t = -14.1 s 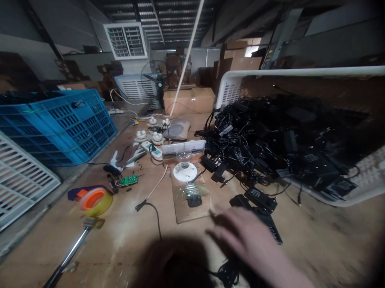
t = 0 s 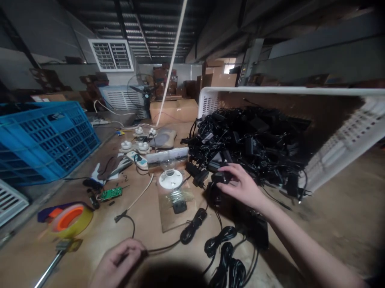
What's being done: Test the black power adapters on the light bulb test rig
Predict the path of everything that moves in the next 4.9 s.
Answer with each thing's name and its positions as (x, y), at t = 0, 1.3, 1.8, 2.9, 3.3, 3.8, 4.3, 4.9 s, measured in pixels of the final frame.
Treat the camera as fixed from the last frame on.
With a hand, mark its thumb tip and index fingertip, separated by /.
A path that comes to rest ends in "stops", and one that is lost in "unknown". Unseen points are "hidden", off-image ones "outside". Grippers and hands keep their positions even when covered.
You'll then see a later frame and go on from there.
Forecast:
black power adapter: (219, 182) (222, 205) (222, 205) (222, 205) (222, 205) (222, 205) (224, 201) (182, 220)
black test lead cable: hidden (113, 238) (113, 238) (113, 238) (113, 238) (113, 238) (127, 228) (140, 232)
right hand: (218, 185)/(217, 174) (207, 232)/(203, 236) (200, 235)/(192, 230) (197, 234)/(193, 241) (199, 238)/(194, 235) (206, 235)/(198, 233) (218, 211)/(223, 185) (192, 233)/(181, 197)

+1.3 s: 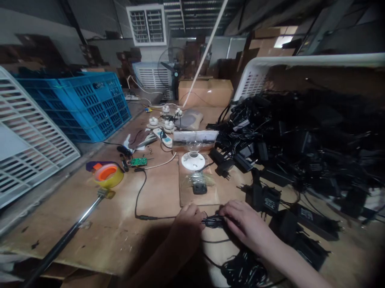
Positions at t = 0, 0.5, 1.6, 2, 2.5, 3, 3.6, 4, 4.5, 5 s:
black power adapter: (255, 196) (255, 196) (255, 196) (255, 196) (255, 196) (254, 194) (206, 201) (199, 199) (204, 202) (205, 204)
black test lead cable: (137, 198) (137, 198) (137, 198) (137, 198) (137, 198) (152, 193) (161, 199) (158, 193) stops
left hand: (203, 224)/(206, 223) (203, 226)/(206, 224) (208, 230)/(210, 223) (206, 231)/(205, 229) (203, 233)/(198, 225) (168, 220)/(171, 226) (186, 248)/(195, 239) (177, 229)/(180, 229) unknown
right hand: (225, 219)/(219, 221) (217, 219)/(209, 212) (214, 217)/(209, 222) (215, 222)/(210, 218) (224, 221)/(214, 217) (242, 202)/(252, 178) (210, 215)/(205, 179) (207, 215)/(201, 179) (208, 217)/(198, 180) (208, 214)/(200, 177)

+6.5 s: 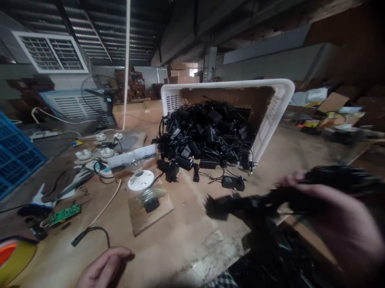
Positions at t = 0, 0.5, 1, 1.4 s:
black power adapter: (233, 183) (233, 183) (228, 184) (214, 192)

